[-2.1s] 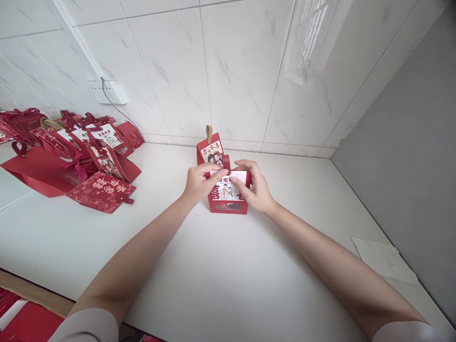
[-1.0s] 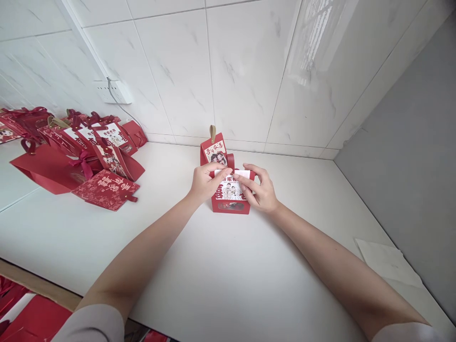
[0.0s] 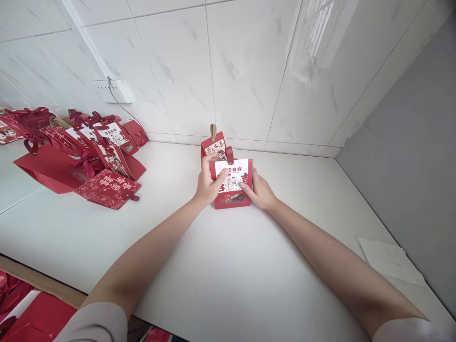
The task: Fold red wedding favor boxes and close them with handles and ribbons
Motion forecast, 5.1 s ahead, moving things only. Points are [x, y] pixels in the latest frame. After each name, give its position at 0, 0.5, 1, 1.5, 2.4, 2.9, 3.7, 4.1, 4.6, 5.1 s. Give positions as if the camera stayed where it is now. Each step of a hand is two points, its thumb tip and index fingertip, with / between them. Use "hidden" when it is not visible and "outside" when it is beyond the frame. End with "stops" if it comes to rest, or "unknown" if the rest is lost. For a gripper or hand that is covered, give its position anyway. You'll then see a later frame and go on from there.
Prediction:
red favor box with window, white card and red handle: [232, 183] [232, 171] [233, 169] [233, 169] [236, 175] [232, 172] [233, 172] [237, 168] [233, 172] [233, 171]
left hand: [227, 172]/[222, 160] [218, 171]/[227, 169] [218, 171]/[226, 169] [218, 172]/[226, 169] [232, 185]/[229, 163] [224, 176]/[232, 165] [224, 177]/[231, 166] [218, 170]/[223, 162] stops
right hand: [240, 184]/[242, 164] [245, 179]/[239, 172] [247, 176]/[240, 172] [247, 177]/[241, 172] [248, 175]/[251, 183] [241, 183]/[240, 163] [243, 183]/[239, 164] [248, 175]/[250, 167] [248, 174]/[244, 168] [248, 173]/[241, 174]

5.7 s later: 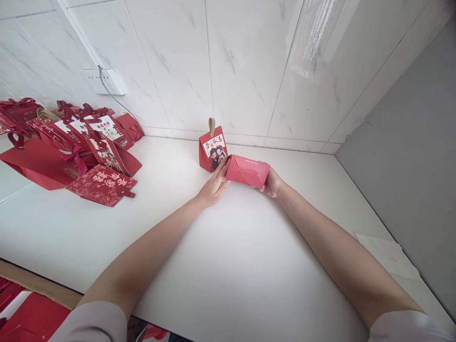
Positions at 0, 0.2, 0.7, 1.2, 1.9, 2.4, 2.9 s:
red favor box with window, white card and red handle: [247, 172] [246, 172] [245, 174] [244, 173] [242, 165] [234, 167] [231, 175]
left hand: [232, 183]/[231, 160] [230, 182]/[230, 160] [230, 181]/[232, 161] [230, 181]/[230, 163] [228, 179]/[221, 156] [226, 178]/[226, 155] unknown
right hand: [254, 163]/[256, 170] [255, 163]/[254, 170] [257, 162]/[251, 170] [258, 162]/[252, 169] [259, 160]/[255, 161] [243, 178]/[244, 162] [241, 180]/[245, 166]

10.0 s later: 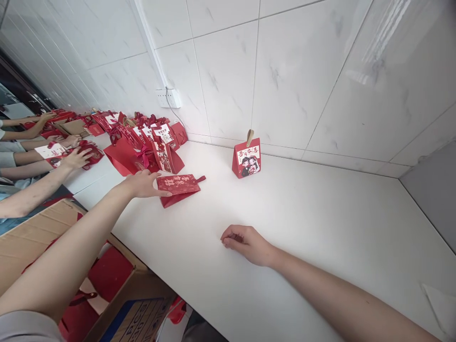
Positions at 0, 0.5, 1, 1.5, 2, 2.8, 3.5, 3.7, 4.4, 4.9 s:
red favor box with cartoon couple and gold handle: [247, 159] [247, 159] [247, 159] [247, 159] [248, 155] [263, 181] [253, 188] stops
red floral favor box with gold lettering: [178, 188] [203, 181] [251, 179] [211, 161] [215, 158] stops
left hand: [170, 194]/[162, 173] [203, 182]/[206, 168] [240, 182]/[248, 184] [199, 168]/[199, 166] [246, 169]/[234, 158] [256, 176]/[257, 173] [259, 166]/[255, 171] [257, 168]/[254, 168] [260, 163]/[256, 171] [253, 173]/[250, 176]
right hand: [226, 241]/[224, 245] [229, 230]/[227, 223] [254, 196]/[263, 177] [253, 199]/[256, 188] [251, 200]/[253, 190] [281, 176]/[276, 170] [267, 186]/[265, 177] [265, 187]/[264, 178] stops

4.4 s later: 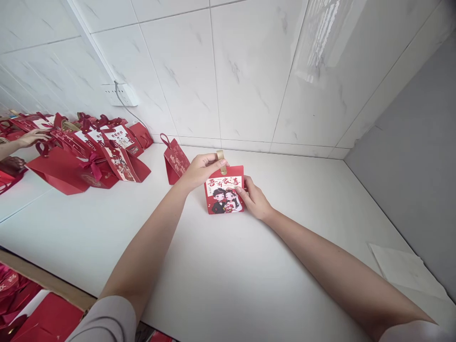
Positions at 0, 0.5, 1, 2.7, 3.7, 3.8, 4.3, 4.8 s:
red favor box with cartoon couple and gold handle: [224, 191] [225, 191] [226, 193] [233, 179] [232, 179] [232, 179] [232, 176] [232, 176]
left hand: [228, 162]/[226, 170] [223, 173]/[220, 176] [223, 177]/[218, 184] [217, 168]/[228, 169] unknown
right hand: [237, 187]/[235, 179] [237, 188]/[235, 178] [238, 193]/[235, 175] [240, 182]/[241, 177] [240, 182]/[241, 178] [240, 182]/[241, 177] [244, 179]/[240, 170] [244, 179]/[240, 172]

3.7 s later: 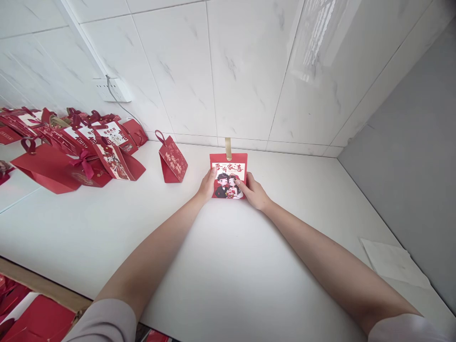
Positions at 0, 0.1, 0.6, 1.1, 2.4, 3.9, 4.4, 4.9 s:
right hand: [236, 180]/[238, 176] [236, 180]/[238, 176] [240, 177]/[237, 168] [240, 177]/[236, 170] [240, 177]/[237, 170] [241, 178]/[236, 163] [233, 187]/[236, 165] [236, 184]/[241, 164]

